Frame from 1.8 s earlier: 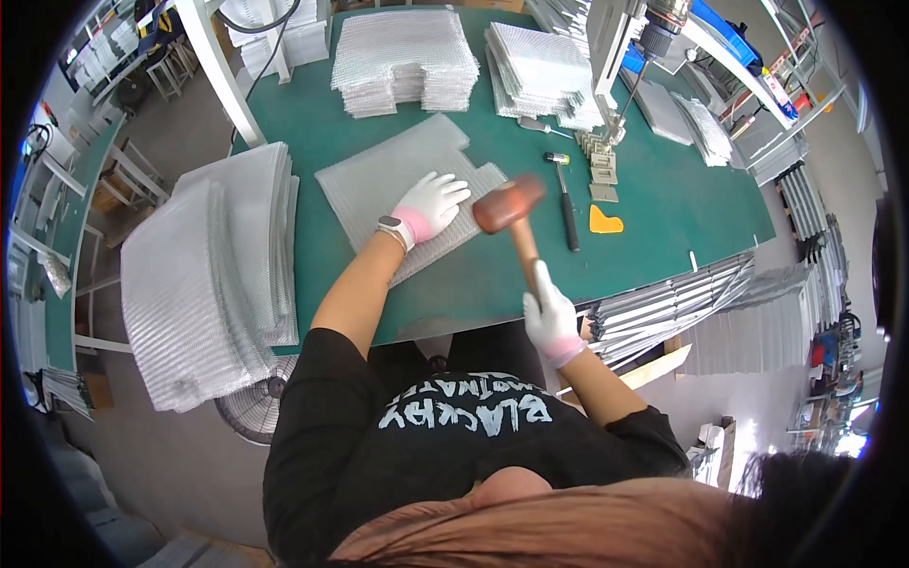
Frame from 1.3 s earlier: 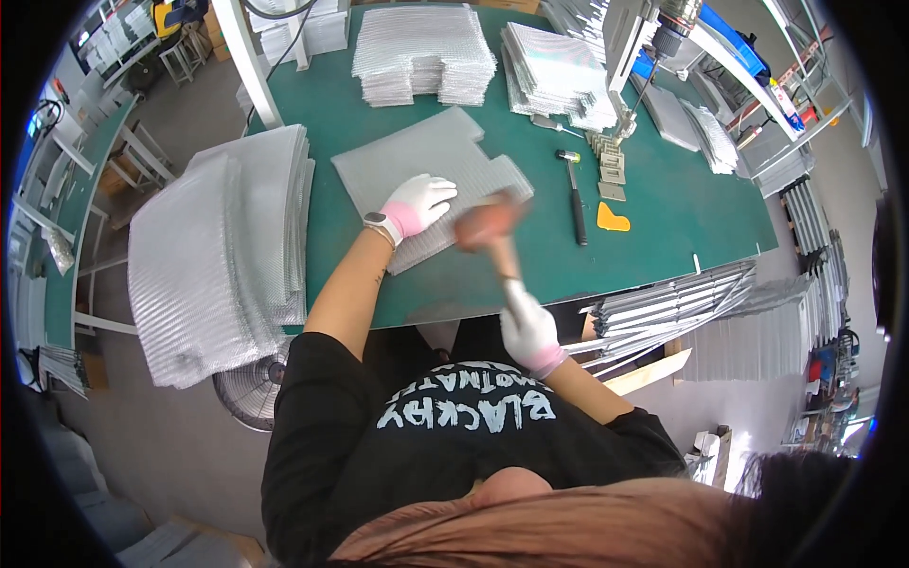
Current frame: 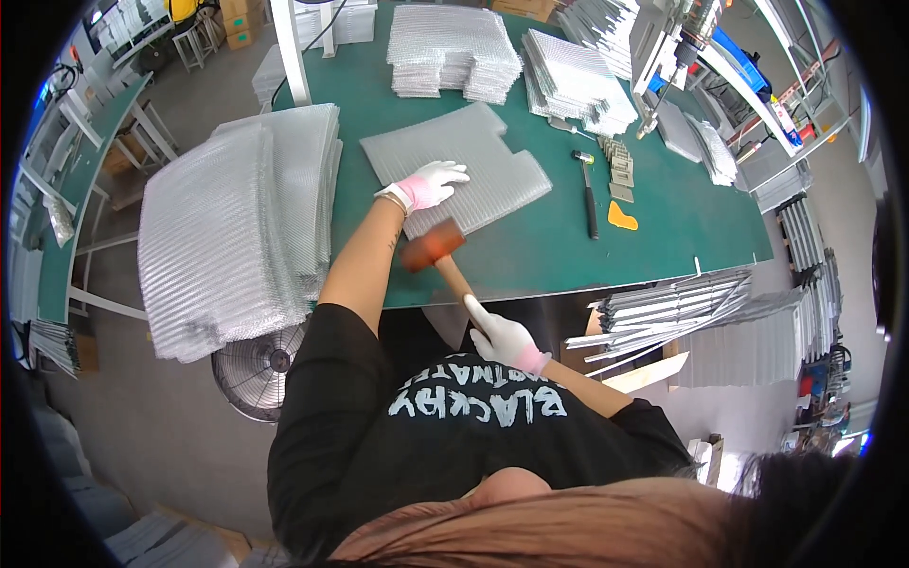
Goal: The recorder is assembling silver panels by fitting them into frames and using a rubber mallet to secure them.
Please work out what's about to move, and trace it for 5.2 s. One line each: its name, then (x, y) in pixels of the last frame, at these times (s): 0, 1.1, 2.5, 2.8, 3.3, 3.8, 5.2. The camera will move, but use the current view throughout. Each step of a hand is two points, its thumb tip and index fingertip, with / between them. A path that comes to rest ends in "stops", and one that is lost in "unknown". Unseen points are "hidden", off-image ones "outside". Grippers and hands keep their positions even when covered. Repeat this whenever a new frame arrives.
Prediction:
red-brown rubber mallet with wooden handle: (447, 270) (631, 250) (598, 192) (624, 180) (574, 226) (562, 239) (627, 227)
notched ribbed silver panel: (457, 168) (498, 220) (445, 188) (446, 188) (449, 189) (449, 188) (459, 286)
left hand: (449, 192)/(466, 181) (487, 266)/(466, 251) (515, 196)/(521, 184) (510, 204)/(516, 192) (510, 207)/(516, 196) (499, 222)/(508, 205) (372, 319)/(373, 320)
right hand: (474, 334)/(469, 291) (596, 303)/(595, 293) (595, 231)/(594, 202) (605, 236)/(614, 204) (581, 270)/(581, 236) (560, 303)/(558, 268) (549, 305)/(531, 316)

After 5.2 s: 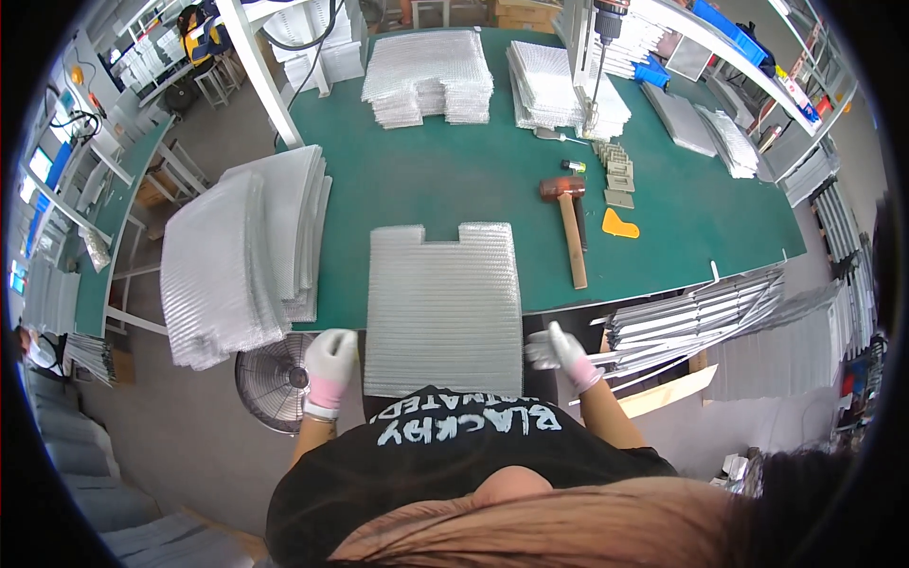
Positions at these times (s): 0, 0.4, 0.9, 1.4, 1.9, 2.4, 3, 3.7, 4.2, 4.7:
notched ribbed silver panel: (443, 308) (434, 288) (416, 233) (449, 295) (442, 307) (451, 312) (154, 256) (206, 279) (207, 279) (182, 250)
small stack of ribbed silver panels: (216, 270) (216, 270) (216, 270) (216, 270) (216, 270) (216, 270) (216, 270) (216, 270) (212, 282) (192, 270)
left hand: (358, 342)/(361, 343) (370, 362)/(380, 346) (365, 321)/(365, 297) (350, 294)/(389, 289) (370, 350)/(366, 342) (394, 362)/(398, 349) (138, 357)/(115, 333) (178, 321)/(176, 310) (167, 324)/(182, 318) (132, 299)/(147, 295)
right hand: (542, 323)/(528, 334) (512, 333)/(501, 309) (505, 272)/(489, 249) (512, 224)/(490, 211) (528, 328)/(524, 323) (525, 333)/(512, 324) (263, 286)/(248, 249) (249, 287)/(251, 290) (269, 257)/(280, 246) (268, 211)/(267, 213)

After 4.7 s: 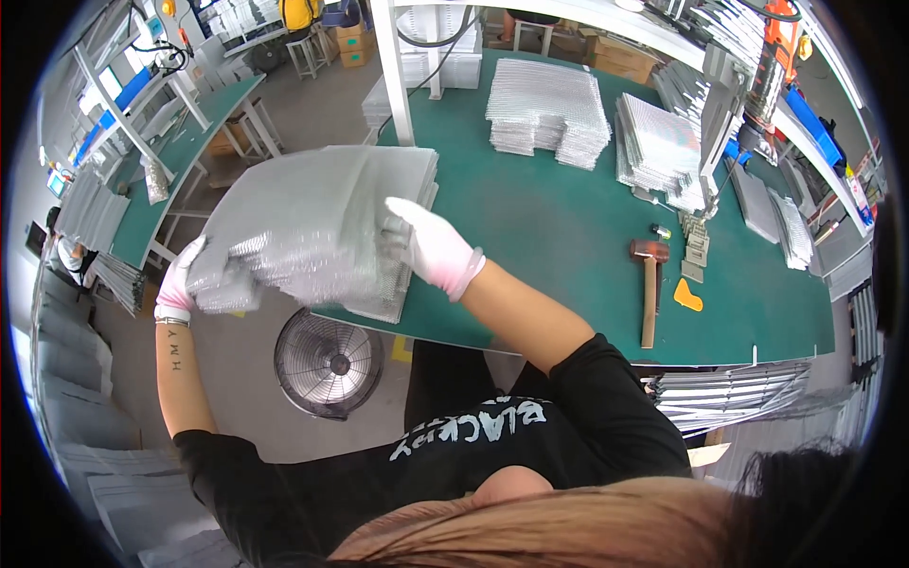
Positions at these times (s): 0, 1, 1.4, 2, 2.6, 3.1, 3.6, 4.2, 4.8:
red-brown rubber mallet with wooden handle: (649, 283) (649, 283) (649, 283) (649, 283) (645, 282) (677, 269) (794, 53) (767, 77) hidden
notched ribbed silver panel: (281, 210) (481, 154) (565, 88) (558, 85) stops
small stack of ribbed silver panels: (291, 236) (483, 167) (564, 97) (557, 95) stops
left hand: (202, 240)/(220, 240) (362, 199)/(369, 189) (490, 88)/(494, 93) (489, 93)/(493, 101) (498, 141)/(476, 129) (509, 153)/(488, 126) (487, 215)/(470, 162) (489, 276)/(479, 239) (500, 173)/(499, 162)
right hand: (393, 202)/(383, 201) (568, 170)/(544, 160) (628, 104)/(616, 102) (608, 104)/(596, 108) (634, 325)/(657, 302) (691, 318)/(697, 299) (798, 75)/(799, 62) (783, 98)/(781, 96) (698, 297)/(701, 280)

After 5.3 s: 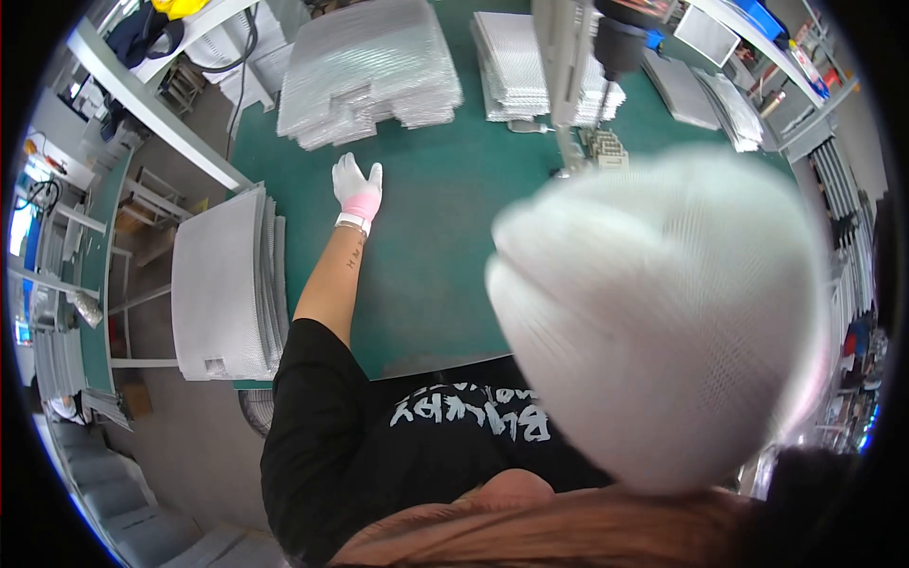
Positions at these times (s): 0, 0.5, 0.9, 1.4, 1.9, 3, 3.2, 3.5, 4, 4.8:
notched ribbed silver panel: (366, 60) (404, 46) (389, 44) (360, 49) (360, 49) (360, 49) (360, 49) (360, 49) (360, 49) hidden
small stack of ribbed silver panels: (368, 72) (410, 61) (396, 58) (370, 62) stops
tall stack of notched silver mesh sheets: (375, 115) (414, 101) (403, 97) (381, 105) stops
flat notched silver mesh sheet: (217, 284) (217, 284) (217, 284) (217, 284) (217, 284) (173, 267) (195, 254) (407, 273) (422, 254) (430, 260)
left hand: (384, 162)/(354, 148) (382, 129)/(359, 125) (372, 126)/(355, 121) (367, 170)/(338, 153) (380, 362)/(375, 343) (172, 360)/(167, 338) (237, 440)/(210, 400) (456, 395)/(430, 358) (416, 308)/(388, 272) (413, 311)/(390, 278)
right hand: (552, 351)/(532, 319) (457, 107)/(470, 89) (444, 95)/(455, 79) (457, 218)/(481, 183) (466, 275)/(464, 249) (461, 277)/(457, 257) (463, 278)/(459, 258) (471, 271)/(474, 241) (444, 81)/(465, 50) outside

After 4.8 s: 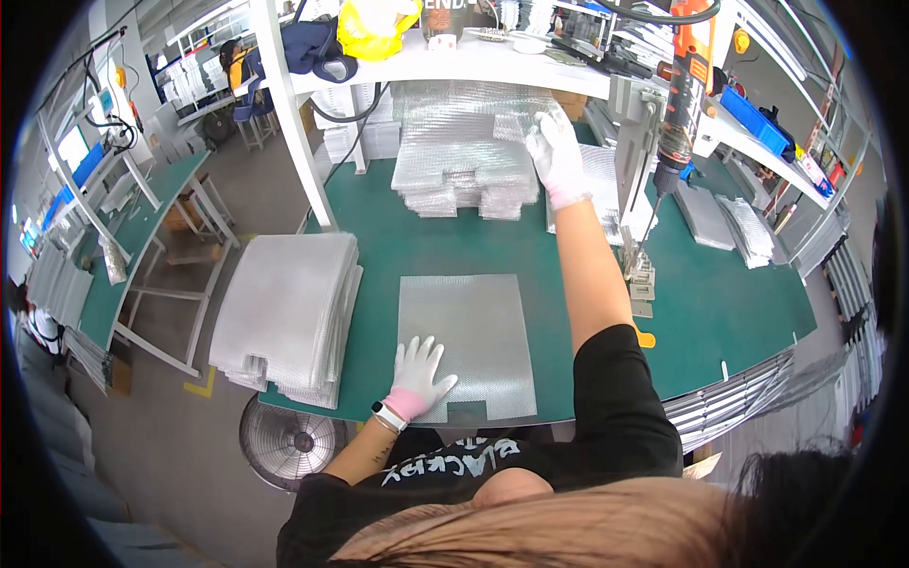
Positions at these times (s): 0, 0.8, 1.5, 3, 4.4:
ribbed see-through silver mesh sheet: (469, 121) (454, 227) (468, 342) (480, 329) (480, 329)
thin see-through silver mesh sheet: (596, 182) (596, 182) (596, 182) (592, 175) (487, 293)
left hand: (454, 378)/(439, 345) (398, 284)/(398, 258) (420, 358)/(408, 329) (434, 348)/(429, 330) (438, 369)/(428, 336)
right hand: (546, 120)/(549, 102) (555, 290)/(551, 263) (524, 391)/(531, 364) (572, 181)/(589, 174) (555, 369)/(595, 323)

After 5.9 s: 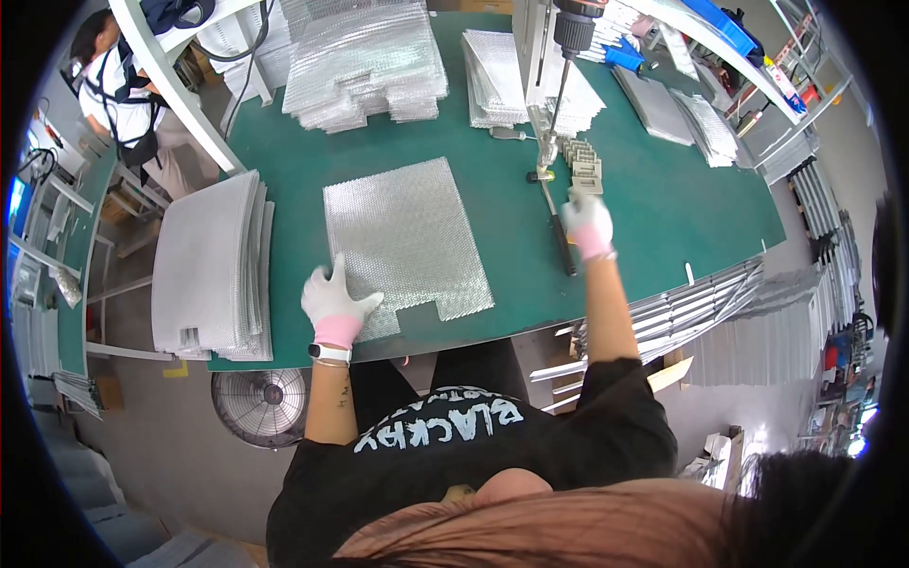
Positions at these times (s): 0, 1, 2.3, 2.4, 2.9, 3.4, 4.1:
thin see-through silver mesh sheet: (403, 241) (411, 275) (408, 281) (409, 280) (412, 276) (433, 302) (426, 268)
small gray-green latch plate: (584, 200) (437, 370) (423, 371) (423, 371) (440, 360) (480, 373) (436, 332)
left hand: (379, 294)/(346, 254) (402, 355)/(415, 357) (413, 368)/(424, 368) (413, 367)/(424, 367) (424, 378)/(429, 365) (472, 355)/(475, 316) (434, 306)/(446, 277)
right hand: (564, 214)/(571, 201) (446, 368)/(429, 364) (454, 353)/(445, 357) (455, 352)/(445, 357) (438, 363)/(425, 372) (494, 353)/(482, 350) (491, 372)/(497, 358)

